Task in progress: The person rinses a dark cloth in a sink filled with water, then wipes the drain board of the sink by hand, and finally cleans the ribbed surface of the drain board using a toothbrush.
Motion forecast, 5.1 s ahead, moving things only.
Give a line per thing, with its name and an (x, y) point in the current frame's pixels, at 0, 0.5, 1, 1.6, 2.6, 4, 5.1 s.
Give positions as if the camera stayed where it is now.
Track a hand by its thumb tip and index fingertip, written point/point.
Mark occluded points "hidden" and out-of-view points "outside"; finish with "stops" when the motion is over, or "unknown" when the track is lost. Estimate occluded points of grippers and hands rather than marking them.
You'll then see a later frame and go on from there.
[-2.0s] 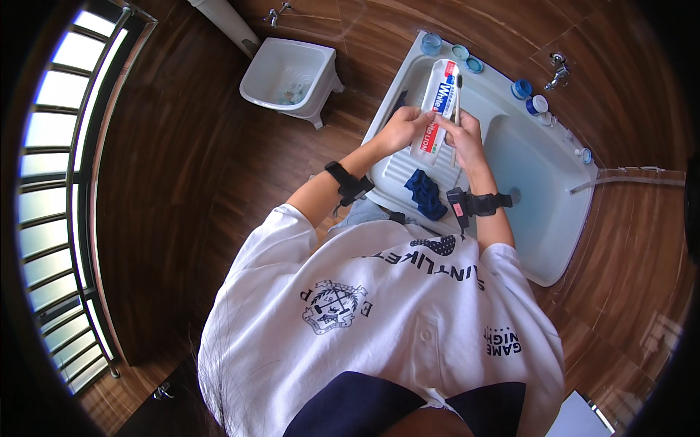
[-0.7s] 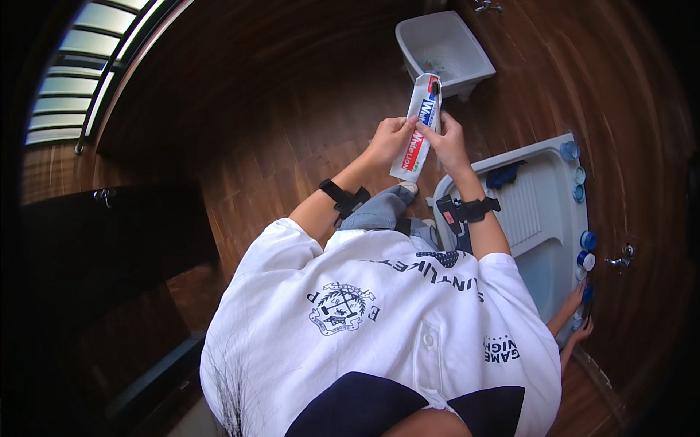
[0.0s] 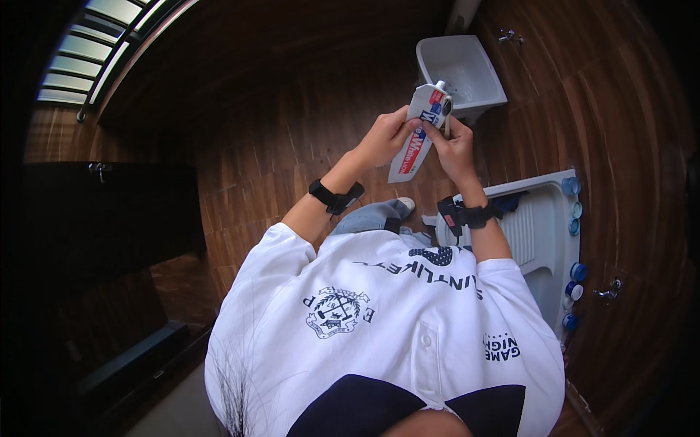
white toothpaste tube with red and blue print: (419, 132) (415, 128) (422, 143) (483, 180) (418, 127) (394, 123) (374, 143)
white toothbrush with dark bristles: (447, 125) (435, 124) (457, 140) (500, 197) (431, 136) (401, 134) (375, 127)
left hand: (418, 119)/(422, 121) (411, 120)/(419, 118) (426, 125)/(435, 120) (495, 172)/(497, 170) (412, 123)/(413, 120) (380, 118)/(393, 104) (364, 115)/(365, 120)
right hand: (426, 123)/(427, 123) (422, 122)/(423, 118) (435, 130)/(441, 129) (505, 181)/(508, 182) (434, 127)/(430, 115) (407, 121)/(401, 102) (375, 115)/(378, 114)

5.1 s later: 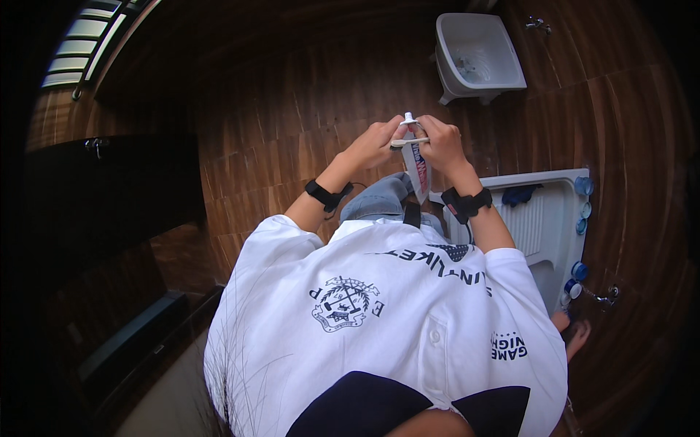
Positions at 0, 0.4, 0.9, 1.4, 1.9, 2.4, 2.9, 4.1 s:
white toothpaste tube with red and blue print: (415, 158) (410, 163) (438, 172) (499, 224) (528, 273) (534, 251) (527, 238) (539, 229)
white toothbrush with dark bristles: (417, 141) (414, 152) (446, 172) (511, 222) (540, 271) (546, 243) (541, 224) (530, 259)
left hand: (406, 126)/(404, 130) (401, 134)/(402, 131) (436, 145)/(440, 142) (514, 197)/(515, 197) (554, 258)/(547, 254) (554, 238)/(546, 237) (544, 221)/(537, 221) (537, 233)/(540, 229)
right hand: (418, 128)/(421, 126) (416, 135)/(420, 133) (452, 148)/(455, 146) (523, 206)/(528, 210) (555, 265)/(554, 270) (552, 242)/(553, 246) (543, 224)/(545, 227) (525, 264)/(528, 261)

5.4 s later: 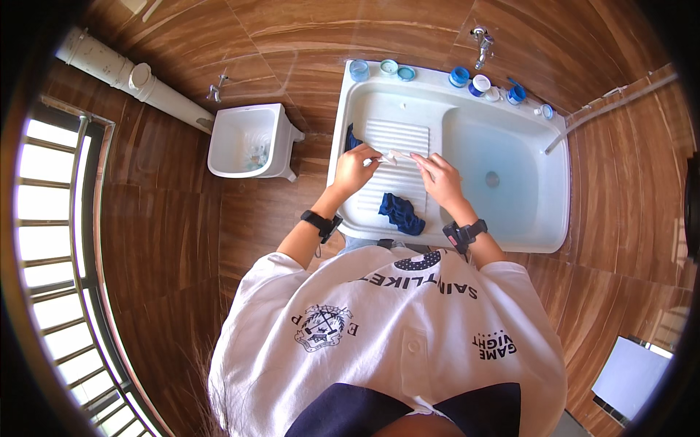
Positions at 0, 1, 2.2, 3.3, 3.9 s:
white toothpaste tube with red and blue print: (380, 160) (384, 166) (368, 179) (360, 181) (360, 181)
white toothbrush with dark bristles: (413, 158) (421, 160) (419, 164) (414, 117) (412, 113)
left hand: (377, 160)/(379, 156) (380, 166)/(384, 162) (371, 154)/(363, 157) (350, 117)/(336, 122) (348, 119)/(335, 124)
right hand: (423, 166)/(416, 155) (430, 165)/(426, 160) (428, 167)/(426, 164) (423, 131)/(415, 117) (418, 128)/(411, 113)

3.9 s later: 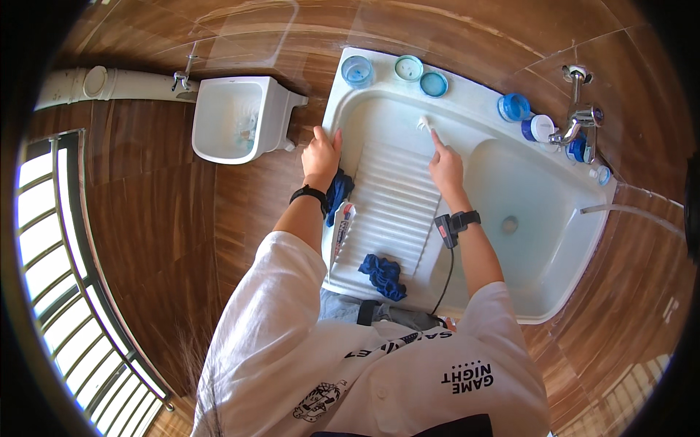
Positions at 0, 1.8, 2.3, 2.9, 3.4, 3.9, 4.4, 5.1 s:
white toothbrush with dark bristles: (431, 131) (424, 121) (413, 126) (427, 120) (421, 126) (419, 127) (445, 127) (426, 117)
right hand: (436, 154)/(430, 132) (430, 147)/(421, 125) (430, 148)/(421, 126) (436, 146)/(423, 124) (438, 150)/(424, 127) (441, 153)/(434, 129) (463, 154)/(452, 129) (446, 141)/(429, 118)

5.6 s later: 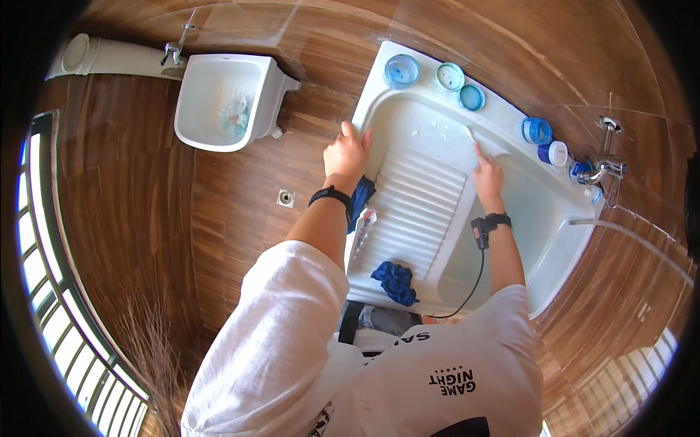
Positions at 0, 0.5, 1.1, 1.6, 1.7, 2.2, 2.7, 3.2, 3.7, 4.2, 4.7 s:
white toothbrush with dark bristles: (475, 141) (496, 155) (494, 150) (426, 113) (417, 121) (418, 120) (434, 127) (447, 128) (457, 134) (450, 131) (431, 129)
right hand: (481, 164)/(474, 140) (493, 176)/(491, 153) (499, 175)/(495, 151) (434, 137)/(422, 117) (427, 140)/(414, 120) (429, 144)/(417, 123) (440, 153)/(434, 131) (447, 156)/(444, 134) (453, 160)/(448, 139) (447, 159)/(445, 136) (438, 155)/(431, 135)

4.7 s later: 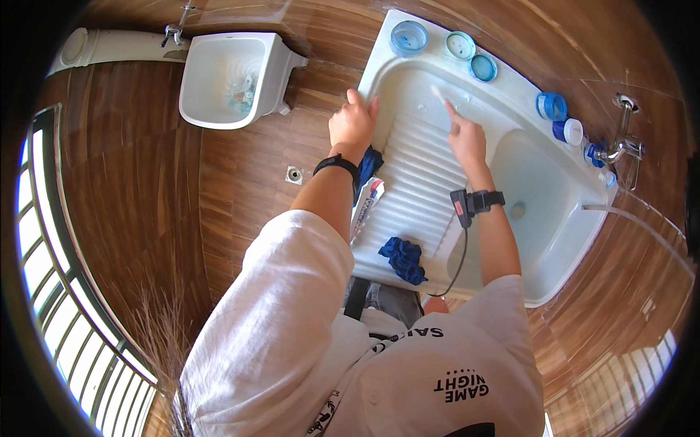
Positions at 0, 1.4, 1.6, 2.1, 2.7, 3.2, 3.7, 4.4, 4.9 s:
white toothbrush with dark bristles: (445, 102) (462, 104) (451, 108) (433, 113) (442, 92) (440, 99) (460, 112) (474, 115) (486, 116)
right hand: (452, 129)/(445, 108) (469, 122)/(467, 103) (465, 125)/(460, 107) (451, 133)/(441, 113) (451, 121)/(441, 98) (451, 130)/(438, 107) (465, 140)/(458, 114) (476, 138)/(471, 116) (486, 140)/(483, 119)

